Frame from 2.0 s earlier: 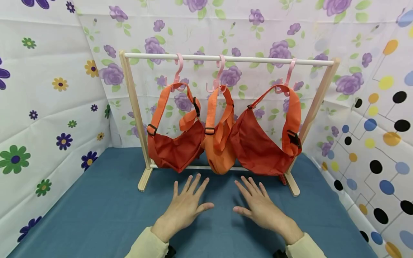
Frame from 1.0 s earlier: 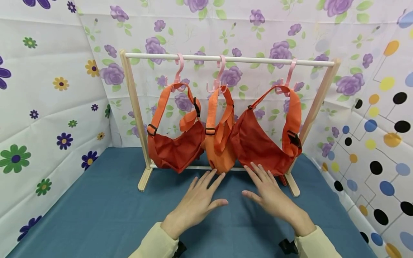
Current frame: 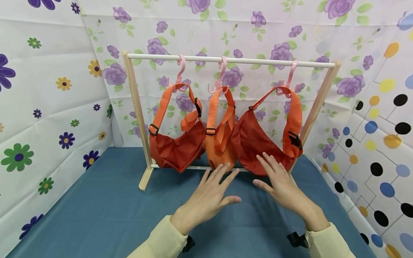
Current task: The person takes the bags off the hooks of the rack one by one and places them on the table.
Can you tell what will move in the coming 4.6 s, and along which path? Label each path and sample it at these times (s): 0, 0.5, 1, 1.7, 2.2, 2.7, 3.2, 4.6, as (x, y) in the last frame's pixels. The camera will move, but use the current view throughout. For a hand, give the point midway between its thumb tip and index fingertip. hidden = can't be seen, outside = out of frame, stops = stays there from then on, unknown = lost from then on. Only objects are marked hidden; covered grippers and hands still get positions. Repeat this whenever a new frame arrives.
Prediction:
left hand: (237, 182) (241, 171) (242, 166) (244, 162) (245, 154) (246, 152) (247, 150) (258, 143)
right hand: (251, 167) (258, 156) (264, 151) (267, 146) (270, 141) (275, 135) (277, 130) (287, 106)

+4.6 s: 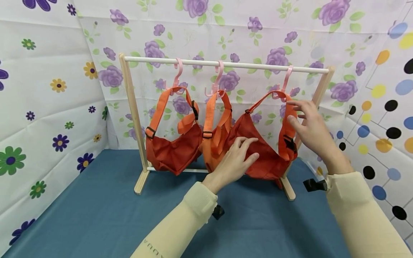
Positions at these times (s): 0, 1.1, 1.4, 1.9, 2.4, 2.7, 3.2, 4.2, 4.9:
left hand: (254, 146) (256, 132) (256, 128) (257, 123) (259, 119) (260, 116) (262, 113) (259, 111) (256, 107)
right hand: (282, 110) (288, 81) (285, 73) (282, 67) (280, 72) stops

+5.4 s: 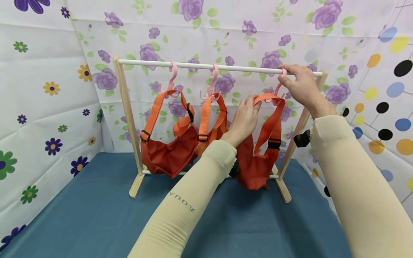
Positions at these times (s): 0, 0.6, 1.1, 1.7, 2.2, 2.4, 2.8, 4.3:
large red-orange sling bag: (255, 164) (255, 164) (255, 167) (257, 166) (258, 167) (258, 167) (258, 168) (262, 172)
left hand: (256, 99) (264, 94) (274, 92) (275, 90) (274, 89) (275, 90) (276, 91) (279, 94)
right hand: (274, 73) (274, 73) (275, 73) (275, 71) (277, 72) (279, 73) (284, 79) (284, 148)

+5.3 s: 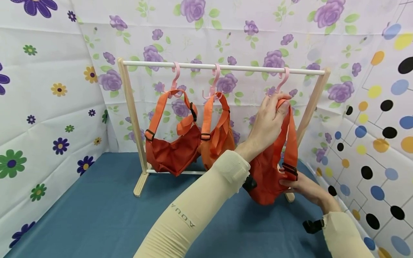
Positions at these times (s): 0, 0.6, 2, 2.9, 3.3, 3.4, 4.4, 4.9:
large red-orange sling bag: (268, 176) (270, 179) (290, 183) (295, 189) (295, 193) (296, 194) (296, 201) (298, 205)
left hand: (285, 100) (275, 106) (244, 137) (250, 160) (248, 167) (248, 169) (246, 176) (246, 181)
right hand: (276, 173) (285, 174) (321, 164) (326, 162) (326, 164) (325, 165) (325, 172) (325, 176)

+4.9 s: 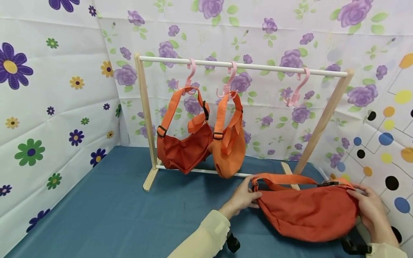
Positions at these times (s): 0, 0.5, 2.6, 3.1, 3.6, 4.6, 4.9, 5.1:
large red-orange sling bag: (310, 211) (308, 215) (313, 225) (313, 226) (312, 225) (307, 225) stops
left hand: (256, 183) (256, 186) (262, 198) (262, 197) (258, 195) (254, 185) (254, 183) (255, 178)

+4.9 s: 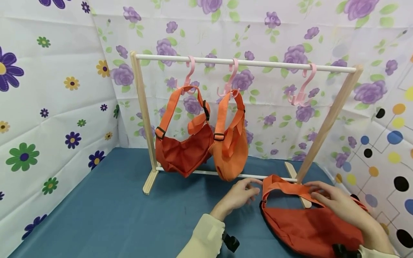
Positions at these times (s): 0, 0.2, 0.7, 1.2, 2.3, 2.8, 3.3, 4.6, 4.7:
left hand: (257, 185) (258, 181) (252, 168) (243, 158) (223, 148) (219, 142) (216, 132) (217, 119) (218, 119)
right hand: (301, 187) (296, 185) (293, 180) (282, 173) (271, 164) (272, 157) (269, 149) (270, 100) (269, 95)

